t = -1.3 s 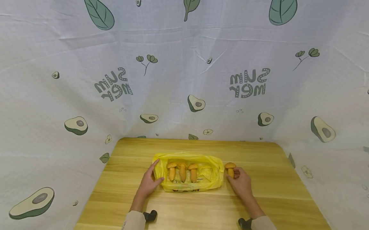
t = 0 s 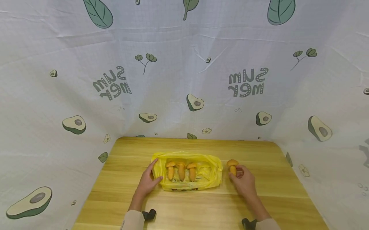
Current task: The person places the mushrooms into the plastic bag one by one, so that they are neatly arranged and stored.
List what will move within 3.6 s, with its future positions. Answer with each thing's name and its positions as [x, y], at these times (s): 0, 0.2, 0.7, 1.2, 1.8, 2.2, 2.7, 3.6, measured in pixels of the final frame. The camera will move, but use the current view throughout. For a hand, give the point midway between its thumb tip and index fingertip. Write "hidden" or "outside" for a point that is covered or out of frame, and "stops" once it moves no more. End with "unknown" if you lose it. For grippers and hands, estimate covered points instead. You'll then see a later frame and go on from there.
orange-yellow mushroom: [233, 166] [233, 164] [231, 161] [223, 160] [214, 160] [209, 163] [204, 165] [203, 169]
right hand: [240, 172] [240, 170] [238, 167] [230, 165] [221, 166] [216, 168] [211, 170] [209, 173]

